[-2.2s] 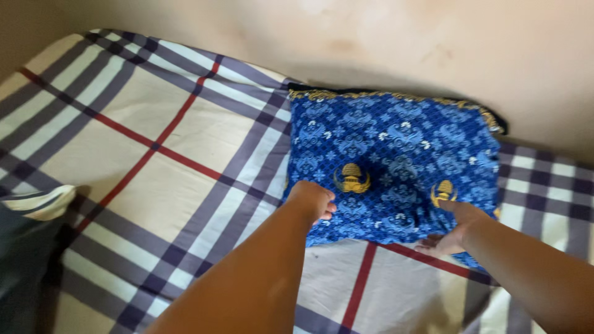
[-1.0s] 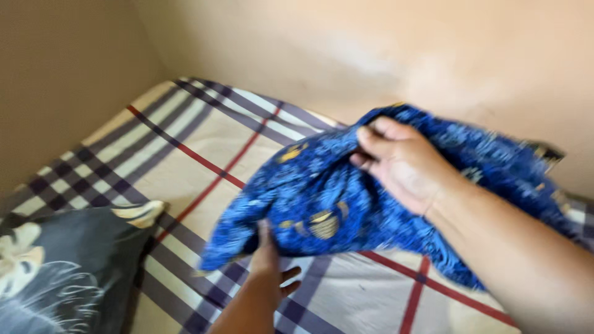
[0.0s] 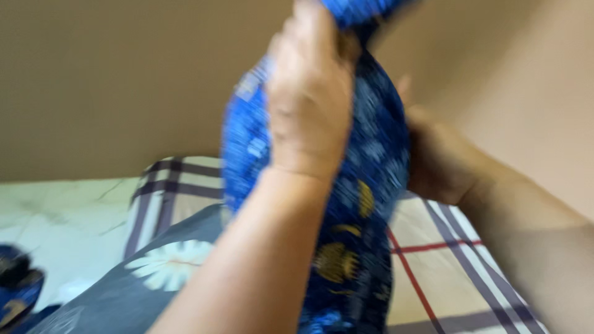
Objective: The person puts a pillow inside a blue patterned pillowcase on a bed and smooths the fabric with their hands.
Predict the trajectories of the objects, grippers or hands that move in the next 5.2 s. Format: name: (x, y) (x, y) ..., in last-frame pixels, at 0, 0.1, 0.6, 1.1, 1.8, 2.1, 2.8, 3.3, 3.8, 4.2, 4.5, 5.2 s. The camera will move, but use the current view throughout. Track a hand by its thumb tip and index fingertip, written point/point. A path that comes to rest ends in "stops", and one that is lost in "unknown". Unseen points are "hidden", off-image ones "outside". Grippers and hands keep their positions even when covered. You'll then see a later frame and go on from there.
blue patterned pillowcase: (348, 195) (334, 195) (280, 191) (309, 190) (387, 137) (423, 141) (396, 130) (268, 131) (328, 167) (326, 182) (300, 192) (433, 263)
left hand: (339, 42)/(318, 7) (326, 95)/(307, 74) (328, 187)/(311, 173) (352, 203)/(322, 191) (304, 217)/(295, 197) (387, 110)/(359, 119) (358, 55)/(360, 57) (431, 158)/(421, 159) (427, 143)/(428, 153) (327, 106)/(293, 116) (312, 127)/(289, 132) (433, 241)/(407, 216)
right hand: (392, 97)/(349, 123) (394, 71)/(343, 99) (310, 166)/(306, 152) (340, 174)/(343, 168) (471, 14)/(485, 3) outside outside (336, 83)/(341, 29) (373, 119)/(358, 110) (388, 174)/(371, 162) (380, 237)/(357, 230) (419, 207)/(412, 205)

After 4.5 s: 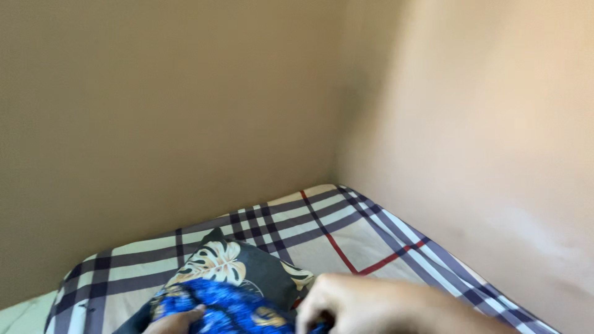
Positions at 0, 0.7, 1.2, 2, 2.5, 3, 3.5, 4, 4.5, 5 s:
blue patterned pillowcase: (237, 314) (399, 333) outside outside outside outside outside outside outside outside
left hand: (245, 220)/(223, 228) (392, 309)/(364, 282) (347, 257)/(351, 276) (346, 276)/(339, 264) (316, 296)/(311, 294) (303, 315)/(297, 294) (305, 321)/(294, 292) (305, 318)/(295, 291) (305, 298)/(281, 280) (294, 281)/(273, 277)
right hand: outside (370, 273)/(364, 271) (365, 267)/(356, 268) (346, 275)/(339, 273) (329, 300)/(318, 296) (321, 308)/(320, 308) (320, 316)/(316, 304) (317, 304)/(323, 314) (319, 302)/(325, 312) (327, 290)/(331, 298)

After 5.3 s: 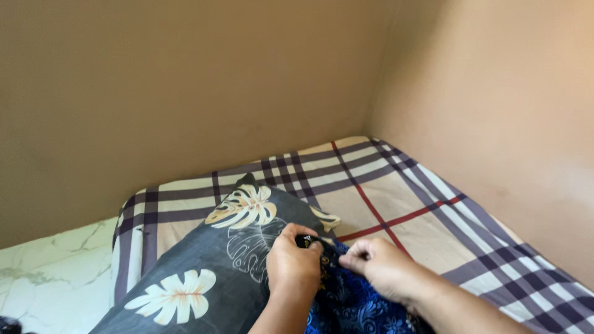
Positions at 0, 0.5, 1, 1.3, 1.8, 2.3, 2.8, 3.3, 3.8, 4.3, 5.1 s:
blue patterned pillowcase: (357, 304) (350, 290) (309, 279) (380, 288) (360, 290) (303, 277) (330, 284) (283, 276) (330, 282) (334, 278) (334, 278)
left hand: (318, 245)/(310, 241) (299, 241)/(289, 232) (390, 258)/(381, 260) (390, 237)/(386, 240) (351, 236)/(349, 235) (383, 235)/(369, 244) (344, 221)/(333, 228) (375, 263)/(367, 265) (341, 240)/(340, 239) (356, 234)/(351, 230) (371, 232)/(371, 221)
right hand: (340, 261)/(345, 270) (372, 253)/(378, 264) (385, 252)/(393, 266) (400, 243)/(407, 254) (400, 255)/(406, 267) (376, 251)/(375, 249) (371, 260)/(380, 270) (375, 264)/(391, 276) (388, 260)/(396, 275) (388, 239)/(395, 251) (389, 233)/(396, 248)

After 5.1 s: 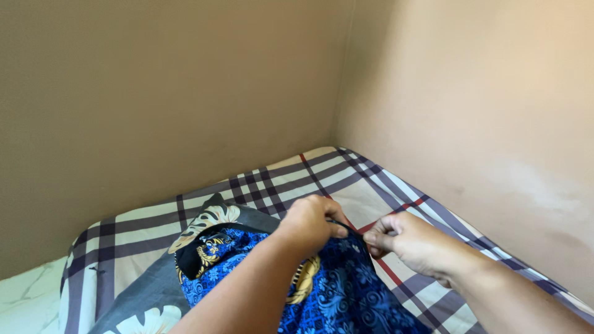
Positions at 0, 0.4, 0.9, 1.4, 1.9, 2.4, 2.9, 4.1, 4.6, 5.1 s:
blue patterned pillowcase: (311, 288) (313, 296) (315, 283) (319, 281) (324, 264) (337, 260) (318, 271) (293, 266) (327, 299) (300, 315)
light blue pillow with sun and star print: hidden hidden hidden hidden hidden hidden hidden (349, 254) (347, 242) (323, 267)
left hand: (343, 237)/(343, 226) (366, 246)/(355, 234) (354, 232)/(347, 228) (379, 219)/(358, 216) (358, 175)/(352, 169) (387, 187)/(390, 176) (349, 203)/(342, 196) (383, 321)/(374, 288) (322, 298)/(304, 267) (264, 237)/(234, 230)
right hand: (360, 236)/(368, 250) (367, 232)/(372, 246) (383, 268)/(382, 283) (388, 268)/(377, 267) (375, 207)/(373, 223) (401, 161)/(368, 171) (370, 238)/(362, 241) (379, 276)/(368, 248) (399, 276)/(398, 244) (422, 303)/(374, 265)

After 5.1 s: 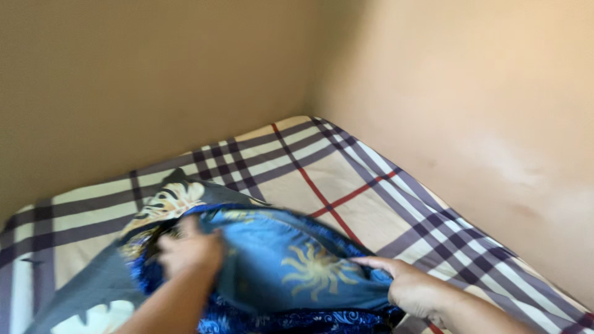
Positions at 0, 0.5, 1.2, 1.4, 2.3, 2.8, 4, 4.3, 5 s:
blue patterned pillowcase: (260, 320) (227, 318) (344, 298) (351, 290) (344, 320) outside outside outside outside
light blue pillow with sun and star print: (288, 264) (302, 277) (365, 229) (368, 224) (366, 254) outside outside outside outside
left hand: (224, 231)/(188, 223) (241, 246)/(225, 223) (307, 233)/(271, 198) (315, 224)/(285, 194) (292, 185)/(276, 179) (288, 215)/(273, 212) outside outside outside
right hand: (392, 305)/(344, 263) (381, 304)/(364, 298) (308, 233)/(302, 207) (317, 228)/(318, 191) (310, 240)/(310, 208) (341, 313)/(328, 268) outside outside outside

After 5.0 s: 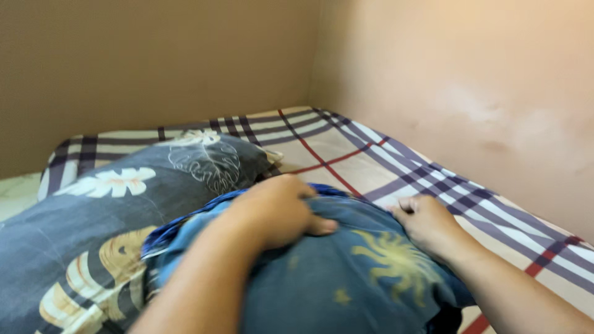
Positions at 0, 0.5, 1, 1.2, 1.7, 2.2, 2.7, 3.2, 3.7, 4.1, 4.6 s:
blue patterned pillowcase: (218, 204) (253, 184) (171, 227) (194, 213) (257, 216) (350, 320) (377, 323) (348, 315) (322, 332) stops
light blue pillow with sun and star print: (316, 274) (296, 268) (294, 283) (296, 285) (298, 311) (204, 257) (203, 271) (187, 264) (189, 256) (210, 236) (253, 218)
left hand: (331, 234)/(311, 203) (390, 273)/(328, 198) (316, 223)/(292, 197) (319, 236)/(289, 205) (351, 297)/(337, 245) (204, 176)/(167, 157) (371, 275)/(348, 224) (269, 163)/(262, 163) (257, 158)/(259, 163) (254, 191)/(243, 178) (154, 200)/(109, 182)
right hand: (383, 207)/(384, 217) (349, 207)/(356, 206) (366, 216)/(351, 232) (357, 202)/(351, 218) (340, 222)/(340, 224) (352, 228)/(340, 198) (356, 230)/(341, 231) (355, 202)/(350, 202) (330, 200)/(328, 157) (302, 210)/(305, 171) (345, 204)/(346, 188)

